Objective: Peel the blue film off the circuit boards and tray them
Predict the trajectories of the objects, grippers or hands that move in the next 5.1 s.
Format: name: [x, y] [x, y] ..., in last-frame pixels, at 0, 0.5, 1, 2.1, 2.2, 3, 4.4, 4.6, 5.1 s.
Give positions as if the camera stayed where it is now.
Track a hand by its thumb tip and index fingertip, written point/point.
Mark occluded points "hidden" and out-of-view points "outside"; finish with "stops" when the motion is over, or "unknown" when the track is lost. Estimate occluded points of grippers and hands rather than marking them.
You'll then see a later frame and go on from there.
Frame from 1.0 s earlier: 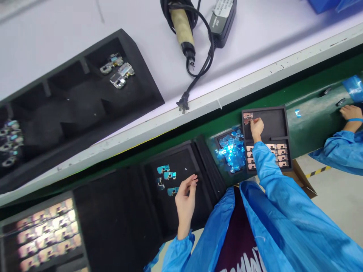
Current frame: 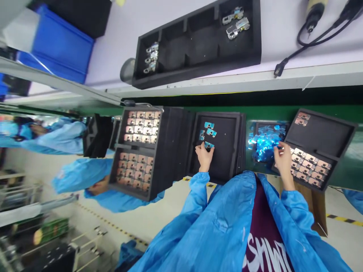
small circuit board with peelable blue film: [209, 146] [223, 147] [246, 153] [253, 158] [253, 157] [252, 151] [297, 128] stops
small circuit board with peelable blue film: [212, 133] [212, 133] [212, 133] [212, 133] [212, 133] [212, 133] [212, 133] [211, 133] [227, 139]
piece of blue film: hidden hidden hidden hidden [258, 153] [267, 147] hidden hidden hidden
left hand: [212, 148]/[206, 143] [223, 147]/[218, 143] [246, 157]/[238, 155] [251, 162]/[252, 153] [249, 161]/[251, 152] [251, 155]/[250, 147] [212, 140]/[213, 137] [212, 136]/[209, 132] [224, 140]/[223, 140]
right hand: [276, 148]/[278, 143] [239, 156]/[239, 150] [242, 158]/[246, 154] [256, 160]/[251, 158] [256, 162]/[250, 160] [268, 145]/[269, 144] [296, 129]/[310, 130] [294, 132]/[301, 132] [245, 152]/[246, 146]

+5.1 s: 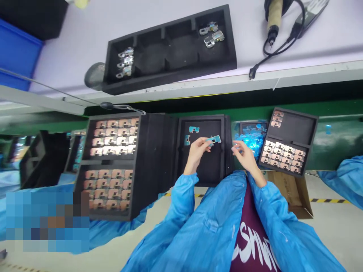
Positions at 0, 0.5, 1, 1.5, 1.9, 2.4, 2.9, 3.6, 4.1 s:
small circuit board with peelable blue film: [214, 140] [237, 149] [239, 147] [238, 146] [231, 143] [250, 145] [275, 132] stops
piece of blue film: hidden hidden hidden [243, 147] [253, 142] hidden hidden hidden hidden
left hand: [211, 140]/[210, 141] [237, 152]/[235, 150] [240, 150]/[240, 147] [237, 149]/[237, 143] [232, 143]/[230, 142] [250, 145]/[249, 142] [198, 142]/[197, 139] [188, 148]/[188, 144] [193, 141]/[191, 135]
right hand: [233, 148]/[233, 143] [239, 149]/[239, 149] [243, 148]/[240, 143] [244, 155]/[239, 153] [254, 143]/[252, 144] [253, 141]/[254, 143] [277, 131]/[278, 132] [278, 129]/[279, 131] [280, 129]/[284, 128]

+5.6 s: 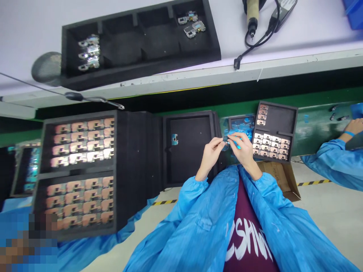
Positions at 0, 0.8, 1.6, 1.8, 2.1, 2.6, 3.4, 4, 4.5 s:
small circuit board with peelable blue film: [226, 142] [220, 130] [269, 117] [273, 112] stops
small circuit board with peelable blue film: [175, 139] [175, 139] [175, 139] [175, 139] [175, 139] [175, 139] [175, 136] [227, 140] [239, 139]
left hand: [227, 142]/[228, 142] [219, 130]/[220, 130] [267, 116]/[269, 117] [271, 111]/[273, 113] [266, 115]/[268, 114] [201, 137]/[204, 135] [179, 139]/[176, 138] [228, 143]/[224, 141] [238, 140]/[238, 138]
right hand: [230, 141]/[226, 137] [238, 145]/[235, 145] [236, 140]/[233, 138] [237, 142]/[234, 140] [262, 131]/[260, 126] [270, 117]/[268, 114] [250, 136]/[247, 135] [226, 139]/[229, 135] [242, 138]/[238, 135]

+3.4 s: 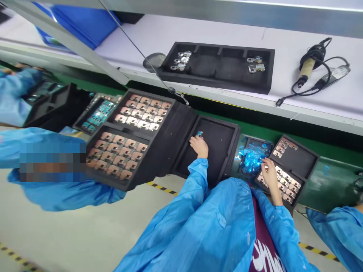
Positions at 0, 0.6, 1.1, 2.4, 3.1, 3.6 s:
small circuit board with peelable blue film: [200, 135] [244, 158] [256, 162] [250, 162] [293, 159] [290, 152]
left hand: [202, 139]/[200, 137] [244, 162]/[241, 157] [254, 163]/[254, 160] [247, 162]/[243, 156] [243, 156]/[242, 152] [226, 153]/[223, 150]
right hand: [263, 164]/[260, 161] [245, 157]/[246, 155] [258, 162]/[256, 158] [253, 159]/[253, 158] [292, 155]/[292, 157] [288, 153]/[291, 154]

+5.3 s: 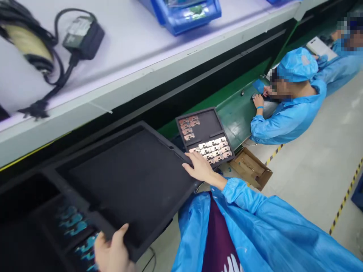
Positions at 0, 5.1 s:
shallow black foam tray: [130, 185] [259, 158]
right hand: [184, 164]/[185, 155] [272, 187]/[273, 184]

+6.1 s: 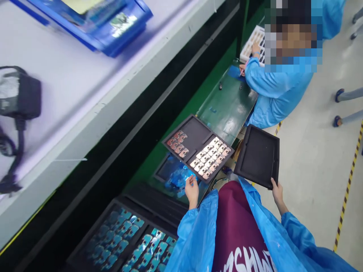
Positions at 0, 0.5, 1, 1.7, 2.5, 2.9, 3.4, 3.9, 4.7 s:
small circuit board with peelable blue film: hidden hidden hidden [153, 234] [155, 218] [159, 218] [158, 218] [162, 208] [182, 149]
shallow black foam tray: [258, 156] [234, 112] [223, 116] [215, 120] stops
left hand: [194, 179]/[194, 176] [187, 191]/[187, 187] [172, 211]/[174, 207] [159, 231]/[156, 223] [150, 221]/[155, 214] [156, 220]/[163, 219] [156, 221]/[162, 212] [158, 213]/[162, 206] [183, 148]/[183, 148]
right hand: [271, 178]/[270, 179] [255, 117]/[257, 116] [241, 109]/[244, 109] [208, 172]/[205, 166] [154, 221]/[163, 206] [158, 216]/[164, 214] [160, 212]/[159, 212] [172, 219]/[168, 221] [185, 185]/[181, 184]

